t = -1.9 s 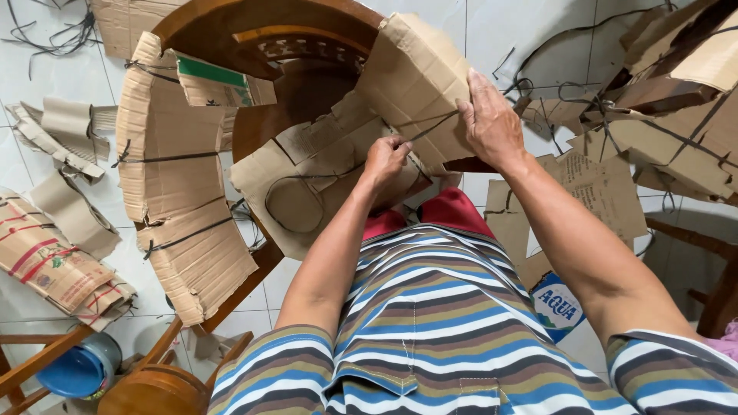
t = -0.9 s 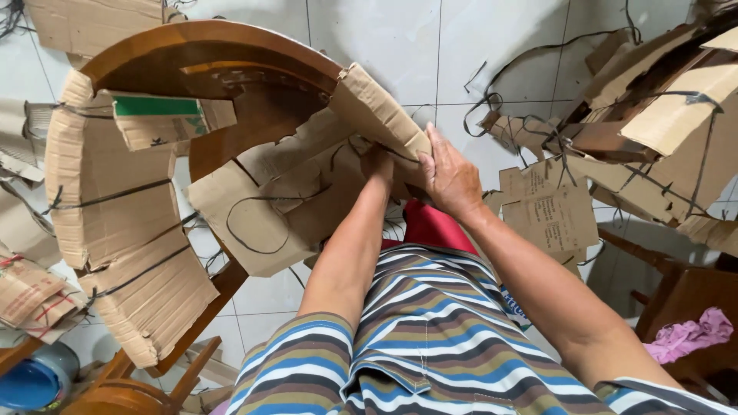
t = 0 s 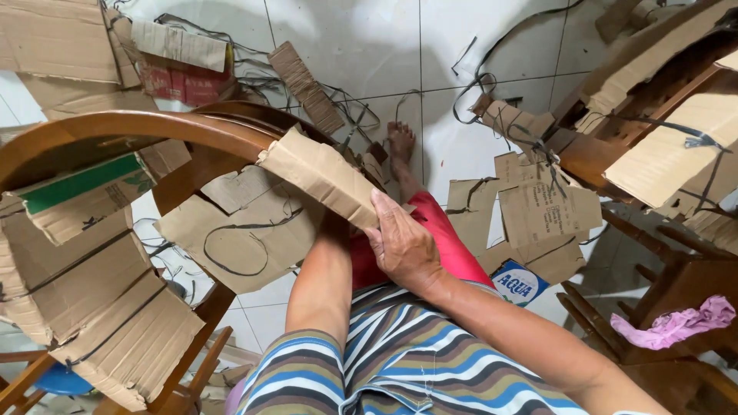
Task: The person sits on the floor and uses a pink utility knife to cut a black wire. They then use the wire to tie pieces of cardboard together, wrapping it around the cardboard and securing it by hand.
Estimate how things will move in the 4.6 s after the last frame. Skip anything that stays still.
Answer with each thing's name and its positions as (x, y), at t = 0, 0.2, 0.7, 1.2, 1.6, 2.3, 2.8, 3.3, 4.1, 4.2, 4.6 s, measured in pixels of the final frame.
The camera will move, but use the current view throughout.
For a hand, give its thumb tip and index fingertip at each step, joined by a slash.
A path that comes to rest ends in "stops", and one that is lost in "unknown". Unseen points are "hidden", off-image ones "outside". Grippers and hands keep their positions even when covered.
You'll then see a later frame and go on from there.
folded brown cardboard piece: (325, 175) (325, 178) (346, 191) (346, 191) (346, 191) (346, 191) (346, 191) (332, 215) (371, 177) stops
black tie wire: (415, 206) (428, 213) (395, 217) (389, 229) (387, 227) (396, 219) (380, 137) (383, 154) (400, 139) (398, 138) (385, 137)
left hand: (386, 183)/(371, 181) (377, 189)/(363, 188) (349, 198)/(339, 200) (322, 233)/(317, 234) (369, 180)/(365, 183) (359, 221)/(356, 217) (365, 228)/(359, 229) (353, 248)/(354, 240) (325, 216)/(327, 218) (321, 216)/(323, 219) (320, 242)/(326, 230)
right hand: (365, 230)/(372, 193) (365, 229)/(371, 193) (382, 145)/(373, 146) (348, 146)/(341, 154) (364, 134)/(355, 145) (380, 126)/(370, 139) (378, 134)/(371, 146) (385, 138)/(378, 150) (399, 146)/(392, 157) (397, 145)/(390, 157) (387, 144)/(379, 156)

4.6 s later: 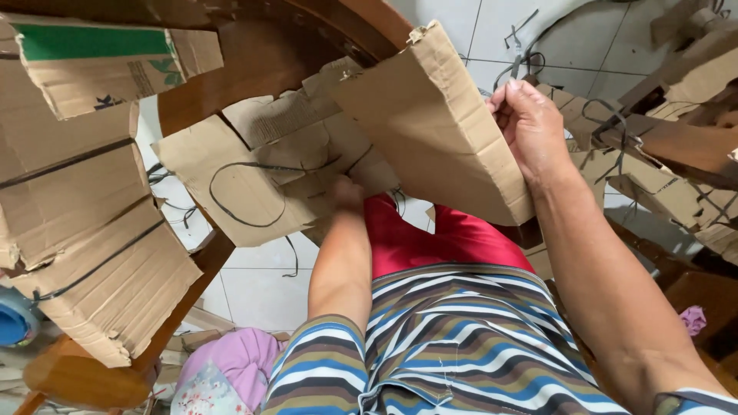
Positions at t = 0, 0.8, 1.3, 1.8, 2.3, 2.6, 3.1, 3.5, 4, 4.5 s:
black tie wire: (514, 73) (526, 67) (552, 72) (523, 74) (520, 96) (490, 136) (488, 111) (481, 119) (498, 155) (492, 153)
left hand: (350, 202)/(355, 190) (343, 177)/(351, 175) (444, 140)/(448, 147) (482, 130)/(485, 127) (492, 115)/(492, 116) (494, 132)/(502, 123) (485, 115)/(480, 130) (475, 114)/(465, 115) (497, 168)/(488, 155) (493, 158)/(488, 162)
right hand: (511, 83)/(498, 97) (523, 82)/(509, 102) (537, 82)/(519, 105) (525, 97)/(512, 116) (516, 147)/(509, 156) (511, 141)/(505, 144) (506, 149)/(517, 117) (502, 151)/(497, 144) (507, 150)/(500, 157) (503, 145)/(509, 148)

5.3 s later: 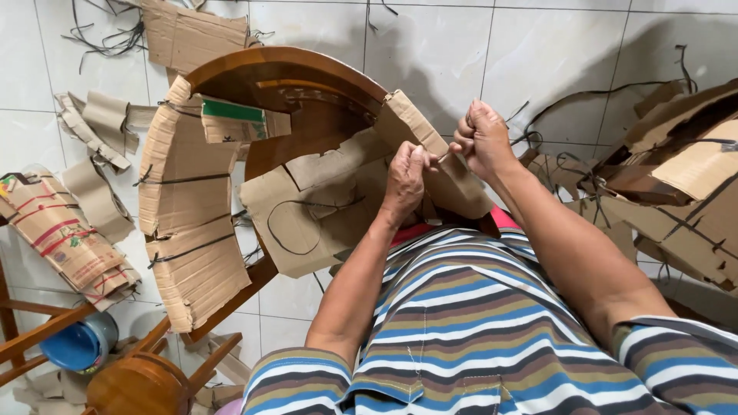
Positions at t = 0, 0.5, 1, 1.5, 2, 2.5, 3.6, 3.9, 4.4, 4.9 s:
black tie wire: (442, 158) (430, 159) (432, 155) (450, 146) (443, 138) (442, 142) (436, 143) (438, 152) stops
left hand: (419, 145)/(427, 163) (409, 142)/(417, 155) (409, 121)/(418, 125) (440, 137)/(443, 138) (443, 151)/(447, 145) (445, 140)/(446, 143) (438, 157)/(424, 127) (431, 154)/(435, 152) (441, 159)/(434, 153) (421, 165)/(421, 164)
right hand: (472, 99)/(475, 123) (451, 97)/(454, 119) (434, 132)/(434, 146) (474, 102)/(475, 98) (435, 101)/(433, 98) (452, 145)/(447, 143) (445, 151)/(444, 151) (442, 150)/(440, 154) (443, 153)/(439, 157) (457, 139)/(465, 148)

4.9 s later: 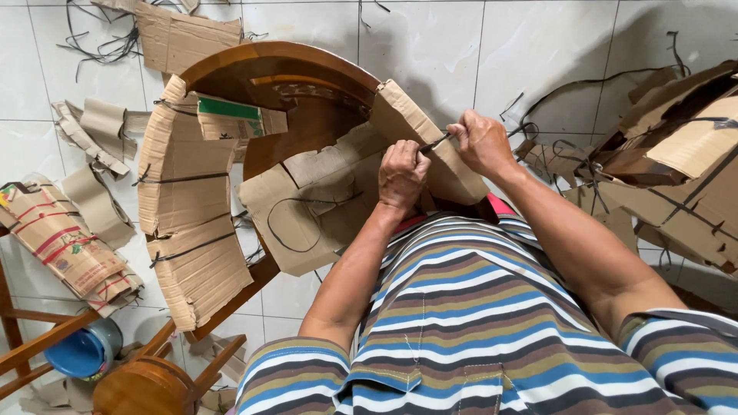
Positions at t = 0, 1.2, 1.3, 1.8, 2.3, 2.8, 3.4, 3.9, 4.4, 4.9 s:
folded brown cardboard piece: (432, 150) (401, 149) (402, 150) (414, 139) (417, 137) (452, 172) stops
wooden chair with curved back: (292, 156) (287, 166) (289, 167) (292, 163) (277, 164) (292, 163) (282, 159) (276, 162) stops
creased brown cardboard sheet: hidden hidden hidden hidden outside outside outside (372, 124) (380, 117) (378, 94)
left hand: (417, 153)/(416, 152) (344, 245)/(350, 245) (344, 242)/(347, 242) (339, 246)/(338, 245) (392, 79)/(355, 95) (383, 92)/(355, 101) (386, 85)/(363, 92) (380, 101)/(368, 109) (282, 158)/(311, 132) (342, 134)/(324, 144)
right hand: (451, 126)/(460, 135) (424, 134)/(434, 118) (423, 134)/(435, 115) (429, 149)/(439, 128) (408, 147)/(425, 112) outside outside (448, 41)/(449, 48) (456, 63)/(461, 41) (434, 73)/(436, 65)

